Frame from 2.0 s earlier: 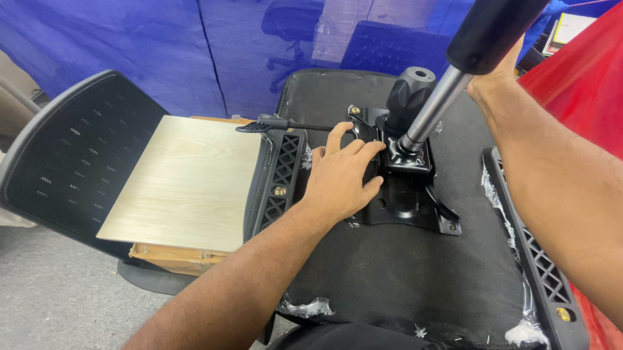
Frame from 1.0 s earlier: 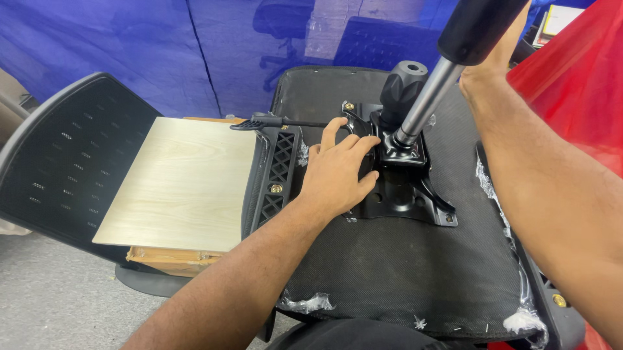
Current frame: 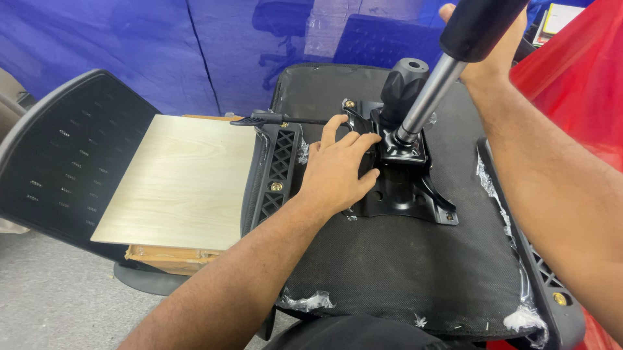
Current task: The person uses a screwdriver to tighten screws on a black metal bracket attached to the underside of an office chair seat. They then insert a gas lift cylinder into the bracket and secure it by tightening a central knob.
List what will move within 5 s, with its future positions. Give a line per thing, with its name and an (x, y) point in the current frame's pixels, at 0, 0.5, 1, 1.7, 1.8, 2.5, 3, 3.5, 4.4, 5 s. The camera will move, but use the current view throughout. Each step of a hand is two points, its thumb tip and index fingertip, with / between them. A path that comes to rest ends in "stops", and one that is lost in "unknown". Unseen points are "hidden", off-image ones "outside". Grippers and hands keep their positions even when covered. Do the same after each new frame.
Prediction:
right hand: (468, 8)/(474, 12) (478, 4)/(476, 8) (474, 7)/(474, 12) (478, 9)/(478, 11) (481, 6)/(478, 11) outside/(479, 8) (489, 8)/(485, 11) (479, 15)/(488, 2) (424, 102)/(441, 95) (428, 109)/(438, 99)

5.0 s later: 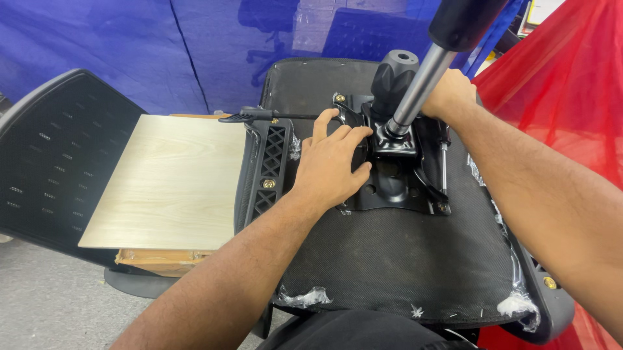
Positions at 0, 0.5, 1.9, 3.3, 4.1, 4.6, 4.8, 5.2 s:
right hand: (417, 100)/(426, 90) (415, 98)/(427, 88) (411, 95)/(417, 90) (409, 95)/(418, 91) (413, 92)/(420, 89) (413, 93)/(420, 88) (409, 92)/(411, 89) (413, 94)/(419, 90)

